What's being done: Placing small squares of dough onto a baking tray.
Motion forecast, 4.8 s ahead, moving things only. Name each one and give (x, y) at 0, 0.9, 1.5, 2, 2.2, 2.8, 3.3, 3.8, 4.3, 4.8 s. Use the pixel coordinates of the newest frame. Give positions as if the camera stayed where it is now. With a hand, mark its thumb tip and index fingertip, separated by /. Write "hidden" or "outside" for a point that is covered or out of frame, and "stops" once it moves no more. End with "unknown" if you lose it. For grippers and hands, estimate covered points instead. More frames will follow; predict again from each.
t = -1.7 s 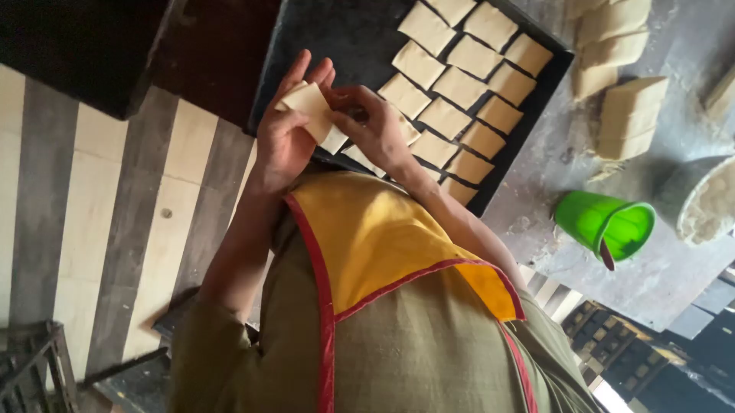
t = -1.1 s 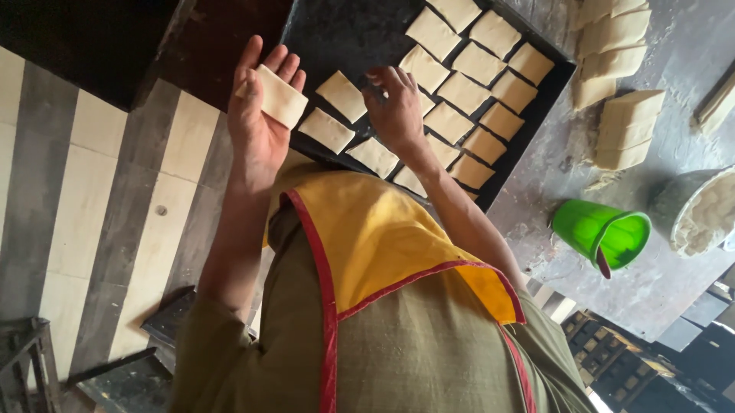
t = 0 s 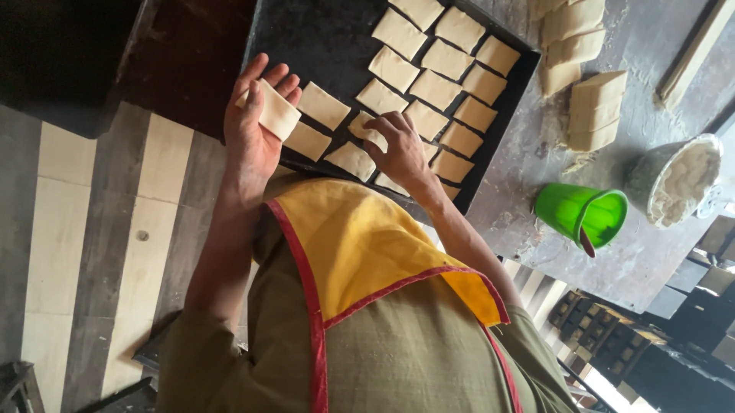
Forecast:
black baking tray: (379, 86) (379, 86) (379, 86) (391, 75) (363, 75) (402, 98) (411, 119) (432, 116) stops
dough square: (273, 110) (333, 54) (343, 76) (378, 106) stops
wrinkled dough square: (366, 130) (390, 146) stops
small stack of dough squares: (593, 135) (593, 135) (593, 135) (593, 135) (593, 135) (588, 128) (592, 132) (613, 147) (396, 157) (349, 136)
left hand: (254, 85)/(262, 58) (312, 47)/(313, 3) (334, 81)/(356, 64) (301, 43)/outside (273, 38)/outside (311, 104)/(307, 41) (327, 110)/(322, 54) (421, 113)/(406, 72) (380, 117)/(419, 129) (347, 115)/(364, 94)
right hand: (367, 144)/(366, 126) (378, 67)/(389, 48) (435, 136)/(439, 128) (498, 165)/(504, 157) (569, 174)/(574, 167) (601, 131)/(608, 125) (604, 133)/(604, 131) (628, 147)/(633, 119) (412, 157)/(413, 136) (369, 154)/(378, 129)

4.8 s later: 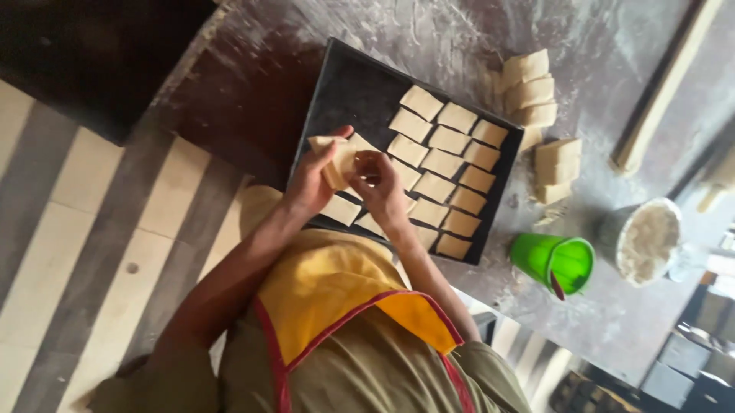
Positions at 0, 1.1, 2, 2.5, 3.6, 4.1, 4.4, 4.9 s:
small stack of dough squares: (333, 162) (331, 151) (304, 169) (300, 168) (324, 161) (319, 162) stops
dough square: hidden (356, 165) (372, 81) (372, 86) (399, 77) stops
dough square: hidden hidden hidden hidden (334, 155) (375, 127) (376, 105) (375, 96)
left hand: (331, 140)/(347, 128) (346, 161)/(347, 129) (309, 167)/(309, 136) (306, 171)/(307, 138) (333, 160)/(335, 132) (329, 152)/(331, 133) stops
right hand: (348, 176)/(357, 157) (383, 155)/(385, 157) (384, 95)/(394, 78) (387, 115)/(394, 99) (345, 162)/(346, 156) (383, 124)/(383, 124) (386, 108)/(395, 94) (379, 113)/(384, 91)

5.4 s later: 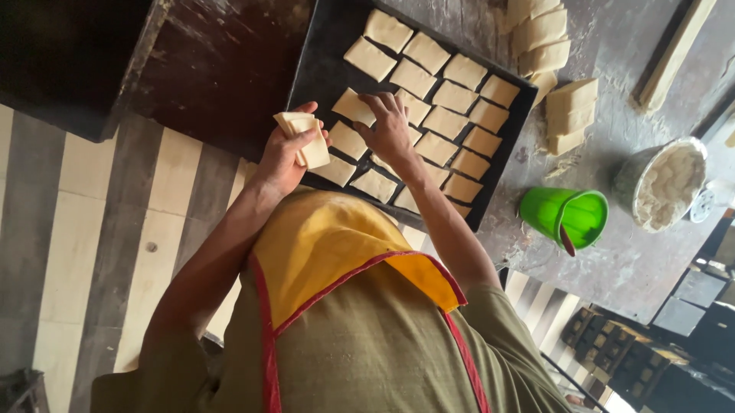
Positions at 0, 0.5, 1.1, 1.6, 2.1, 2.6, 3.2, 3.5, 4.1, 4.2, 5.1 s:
dough square: hidden hidden hidden hidden (325, 142) (340, 138) (351, 85) (354, 91) (356, 89) (357, 89) (359, 94)
right hand: (356, 126)/(362, 94) (340, 157)/(335, 144) (343, 156)/(350, 129) (354, 127)/(361, 93) (333, 152)/(333, 134) (344, 140)/(341, 133) (376, 84)/(374, 74) (377, 85)/(372, 77) (365, 100)/(371, 82) (367, 99)/(373, 82) (372, 126)/(359, 115)

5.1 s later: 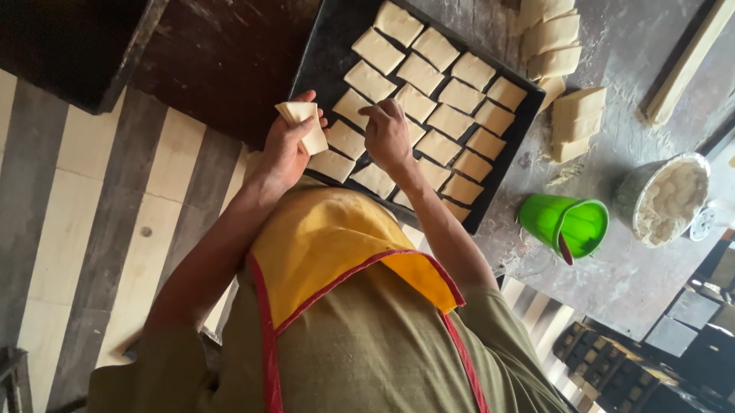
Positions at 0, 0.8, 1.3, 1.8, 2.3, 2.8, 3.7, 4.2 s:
small stack of dough squares: (303, 125) (312, 119) (308, 128) (293, 131) (296, 131) (305, 130) (308, 146) (303, 119)
dough square: hidden hidden (339, 124) (343, 12) (342, 8) (341, 19) stops
dough square: hidden hidden hidden hidden hidden (312, 134) (323, 69) (323, 69)
left hand: (312, 119)/(312, 95) (311, 114)/(316, 94) (316, 125)/(319, 111) (293, 127)/(297, 108) (290, 123)/(300, 107) (303, 116)/(309, 101) (303, 143)/(295, 101) (228, 153)/(223, 123)
right hand: (374, 119)/(361, 107) (388, 64)/(386, 42) (346, 122)/(346, 118) (362, 36)/(366, 20) (359, 30)/(358, 11) (323, 124)/(324, 112) stops

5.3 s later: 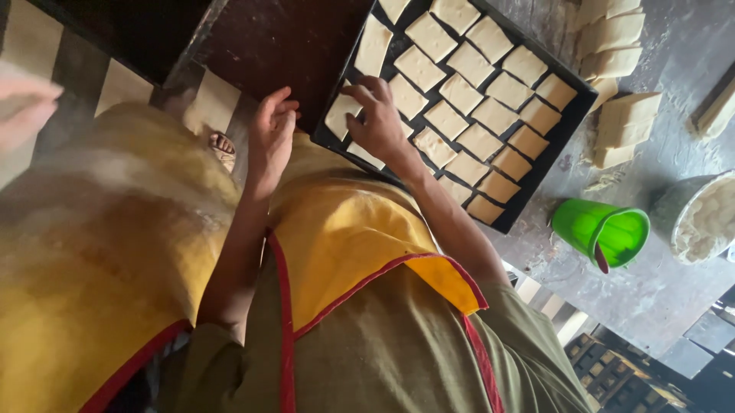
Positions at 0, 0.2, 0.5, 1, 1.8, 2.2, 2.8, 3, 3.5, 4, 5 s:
black baking tray: (454, 98) (454, 98) (454, 98) (451, 112) (461, 123) stops
small stack of dough squares: (342, 115) (351, 128) stops
left hand: (292, 112)/(290, 90) (300, 128)/(295, 107) (313, 140)/(313, 131) (332, 146)/(321, 133) (357, 256)/(346, 249) (320, 293)/(312, 291) (376, 270)/(379, 259) (382, 276)/(387, 268) (364, 283)/(369, 277) (384, 254)/(387, 255) (375, 202)/(372, 203)
right hand: (348, 120)/(342, 91) (411, 124)/(409, 103) (516, 159)/(525, 144) (532, 186)/(536, 175) (489, 199)/(497, 177) (417, 242)/(414, 226) (401, 271)/(396, 256) (406, 273)/(401, 257) (399, 259)/(392, 240) (415, 253)/(406, 234) (439, 223)/(431, 205)

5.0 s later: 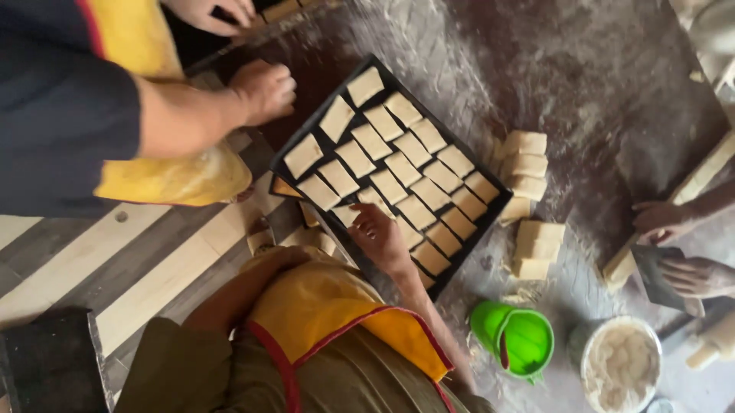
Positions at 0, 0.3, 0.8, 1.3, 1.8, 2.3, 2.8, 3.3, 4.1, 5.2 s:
black baking tray: (393, 174) (393, 174) (393, 174) (393, 174) (393, 174) (393, 174) (393, 174) (404, 176) (396, 177) (374, 201)
left hand: (311, 241)/(309, 244) (311, 241)/(306, 242) (296, 234)/(291, 235) (293, 237)/(291, 238) (294, 234)/(290, 236) (252, 187)/(247, 172) (285, 153)/(286, 138) (286, 153)/(288, 140) (280, 160)/(289, 144) (230, 236)/(223, 229)
right hand: (349, 230)/(347, 213) (344, 141)/(350, 144) (308, 172)/(326, 148) (313, 215)/(317, 199) (311, 212)/(313, 203) (314, 215)/(312, 209) (324, 223)/(323, 211) (388, 244)/(396, 235) (438, 285)/(447, 278) (348, 207)/(345, 199)

